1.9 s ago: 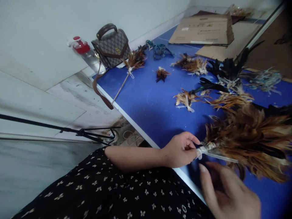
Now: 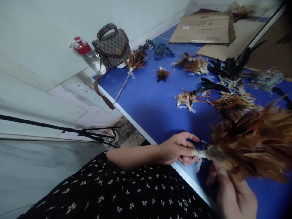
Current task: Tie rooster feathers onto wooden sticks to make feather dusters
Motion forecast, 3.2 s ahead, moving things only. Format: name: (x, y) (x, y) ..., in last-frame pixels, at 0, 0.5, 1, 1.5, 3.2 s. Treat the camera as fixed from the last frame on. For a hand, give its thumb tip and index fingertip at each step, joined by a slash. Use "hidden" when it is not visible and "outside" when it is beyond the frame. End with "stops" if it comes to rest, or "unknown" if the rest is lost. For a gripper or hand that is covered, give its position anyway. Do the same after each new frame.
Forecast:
brown and black feather duster: (251, 145) (257, 142) (287, 152) outside (280, 173)
left hand: (202, 155)/(198, 142) (208, 157)/(202, 153) (218, 165)/(207, 151) (229, 178)/(220, 154) (202, 178)/(191, 159)
right hand: (214, 172)/(210, 170) (207, 169)/(202, 165) (214, 165)/(209, 166) (228, 170)/(219, 163) (198, 173)/(203, 179)

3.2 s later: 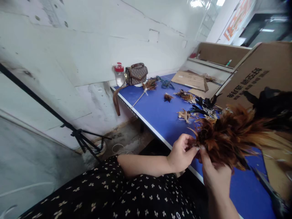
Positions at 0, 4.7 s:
brown and black feather duster: (230, 135) (229, 127)
left hand: (202, 149)/(193, 143) (213, 126)/(215, 121)
right hand: (199, 146)/(201, 157) (210, 126)/(207, 127)

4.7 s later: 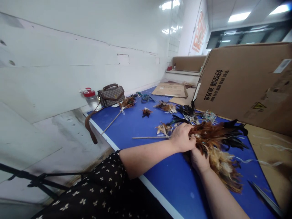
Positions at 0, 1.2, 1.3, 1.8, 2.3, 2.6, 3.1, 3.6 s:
brown and black feather duster: (208, 134) (209, 138) (209, 138) (204, 137) (206, 135) (203, 130) (203, 135) (207, 132)
left hand: (192, 137)/(193, 129) (193, 138)/(194, 136) (194, 138)/(194, 135) (190, 138)/(193, 134) (188, 134)/(190, 133) (186, 131)/(188, 129) (188, 138)/(191, 135) (192, 140)/(195, 136)
right hand: (187, 138)/(186, 139) (188, 140)/(188, 144) (188, 139)/(188, 142) (183, 140)/(185, 144) (185, 140)/(190, 148) (193, 134)/(192, 140) (192, 138)/(193, 141) (196, 136)/(195, 139)

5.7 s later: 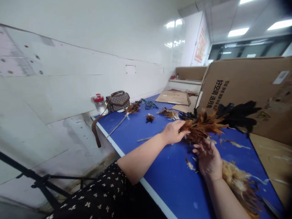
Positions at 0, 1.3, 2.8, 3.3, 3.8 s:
brown and black feather duster: (206, 125) (196, 124) (133, 106) (131, 98) (140, 104)
left hand: (190, 133)/(189, 125) (184, 128)/(182, 120) (130, 116)/(129, 114) (123, 113)/(125, 107) (138, 115)/(137, 111)
right hand: (210, 142)/(202, 140) (195, 143)/(188, 143) unknown

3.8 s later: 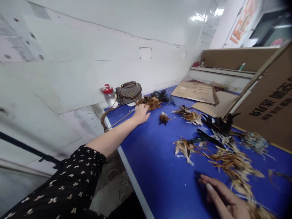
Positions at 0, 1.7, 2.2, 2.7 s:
right hand: (207, 188)/(203, 178) (196, 187)/(189, 180) (195, 186)/(189, 179) (193, 187)/(189, 177)

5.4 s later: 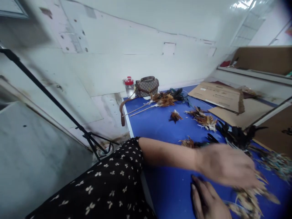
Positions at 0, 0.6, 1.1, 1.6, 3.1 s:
brown and cream feather bunch: (202, 119) (202, 119) (202, 119) (207, 122) (200, 126)

